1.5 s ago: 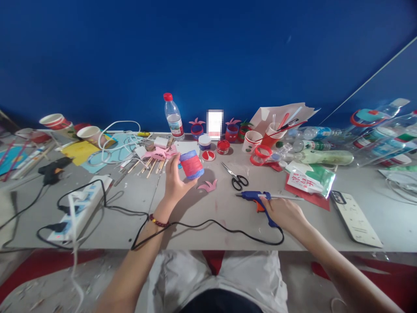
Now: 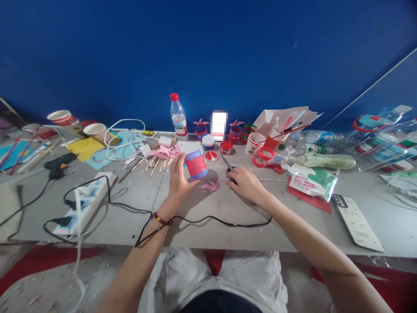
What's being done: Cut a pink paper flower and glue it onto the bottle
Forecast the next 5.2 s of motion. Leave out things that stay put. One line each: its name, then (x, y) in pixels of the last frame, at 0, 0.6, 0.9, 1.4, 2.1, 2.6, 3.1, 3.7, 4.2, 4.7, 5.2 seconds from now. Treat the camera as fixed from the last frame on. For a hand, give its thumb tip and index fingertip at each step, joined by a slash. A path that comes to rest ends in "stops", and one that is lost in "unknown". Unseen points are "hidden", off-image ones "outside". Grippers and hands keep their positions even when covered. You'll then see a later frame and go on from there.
red and purple painted bottle piece: (196, 164) (195, 164) (189, 161) (209, 173) (214, 180) stops
pink paper flower: (211, 186) (209, 183) (213, 184) (225, 154) (217, 162) (217, 162) (218, 163) (217, 164) stops
left hand: (203, 176)/(185, 153) (202, 176)/(184, 153) (197, 172)/(177, 152) (208, 184)/(201, 159) (212, 193)/(209, 164) (213, 194)/(210, 165) (213, 194)/(209, 164) (215, 194)/(209, 166) (214, 195)/(208, 166) (213, 194)/(208, 166) (213, 195)/(214, 172)
right hand: (230, 181)/(231, 180) (213, 185)/(212, 184) (214, 187)/(213, 187) (228, 160)/(223, 146) (221, 165)/(216, 154) (221, 165)/(215, 155) (220, 161)/(217, 152) (220, 171)/(218, 166) (217, 172)/(219, 169) stops

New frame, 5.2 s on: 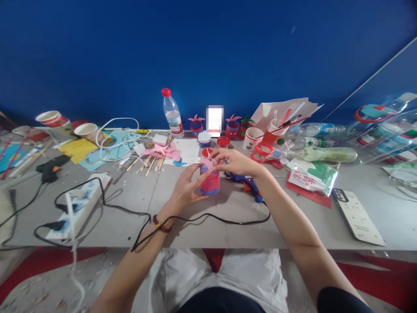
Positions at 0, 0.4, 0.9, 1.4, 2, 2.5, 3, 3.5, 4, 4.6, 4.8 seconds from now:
red and purple painted bottle piece: (210, 181) (211, 181) (211, 182) (211, 182) (211, 183) (210, 182) (209, 180) (206, 171) (196, 170) (198, 175) (200, 177)
pink paper flower: (208, 163) (208, 164) (208, 163) (208, 163) (209, 164) (208, 163) (209, 161) (212, 154) (205, 153) (205, 160) (207, 160)
left hand: (210, 194)/(209, 170) (211, 198)/(210, 170) (211, 199)/(208, 169) (211, 199)/(207, 169) (212, 199)/(205, 167) (212, 197)/(204, 166) (212, 196)/(203, 164) (208, 183)/(194, 162) (185, 166)/(198, 169) (192, 171)/(203, 177) (193, 171)/(205, 181)
right hand: (212, 169)/(216, 170) (214, 165)/(214, 168) (212, 170)/(215, 171) (212, 168)/(217, 170) (213, 167)/(216, 171) (209, 171)/(220, 170) (207, 168)/(217, 169) (207, 154)/(218, 165) (215, 149)/(216, 158) (205, 163)/(204, 160) (205, 164)/(204, 161)

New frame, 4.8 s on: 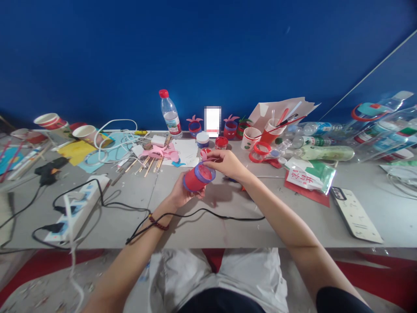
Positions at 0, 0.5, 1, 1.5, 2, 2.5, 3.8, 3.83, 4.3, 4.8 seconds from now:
left hand: (191, 171)/(203, 181) (195, 172)/(206, 184) (192, 174)/(204, 175) (191, 173)/(203, 176) (191, 172)/(203, 175) (194, 175)/(203, 175) (198, 177)/(204, 174) stops
right hand: (203, 164)/(202, 162) (208, 163)/(202, 163) (205, 160)/(205, 164) (205, 164)/(207, 167) (208, 163)/(207, 166) (210, 163)/(213, 168) stops

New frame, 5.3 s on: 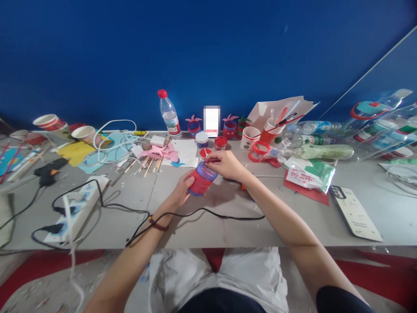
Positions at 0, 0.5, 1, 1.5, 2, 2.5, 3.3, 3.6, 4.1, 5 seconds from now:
pink paper flower: (208, 161) (208, 161) (208, 159) (208, 158) (208, 160) (209, 161) (212, 163) (213, 171) (213, 172) (210, 162)
left hand: (195, 177)/(203, 174) (195, 176)/(203, 173) (196, 175)/(201, 173) (197, 176)/(200, 173) (197, 175)/(199, 173) (199, 179)/(198, 173) (205, 184)/(198, 170) (205, 186)/(200, 172) (203, 184)/(202, 175) (197, 177)/(200, 174)

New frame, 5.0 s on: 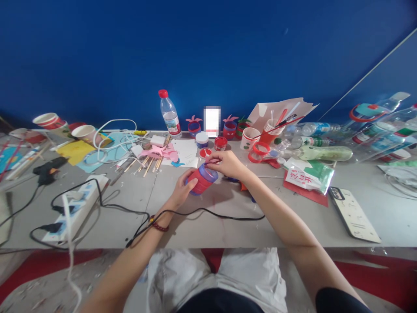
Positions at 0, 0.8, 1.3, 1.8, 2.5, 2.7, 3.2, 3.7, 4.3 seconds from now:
red and purple painted bottle piece: (203, 179) (202, 178) (200, 175) (202, 170) (187, 151) stops
pink paper flower: (210, 163) (209, 160) (207, 158) (207, 152) (187, 139) stops
left hand: (197, 177)/(200, 175) (199, 178)/(199, 174) (192, 173)/(197, 172) (187, 170)/(195, 168) (196, 172)/(194, 178) (192, 169)/(197, 177) (175, 163)/(196, 159) (179, 163)/(198, 164) (203, 197)/(209, 193)
right hand: (207, 166)/(207, 165) (208, 164)/(205, 166) (206, 163)/(205, 161) (210, 157)/(209, 158) (193, 140)/(190, 141) (192, 139)/(189, 141) (196, 151)/(190, 149) (215, 218)/(210, 213) (215, 216)/(213, 218)

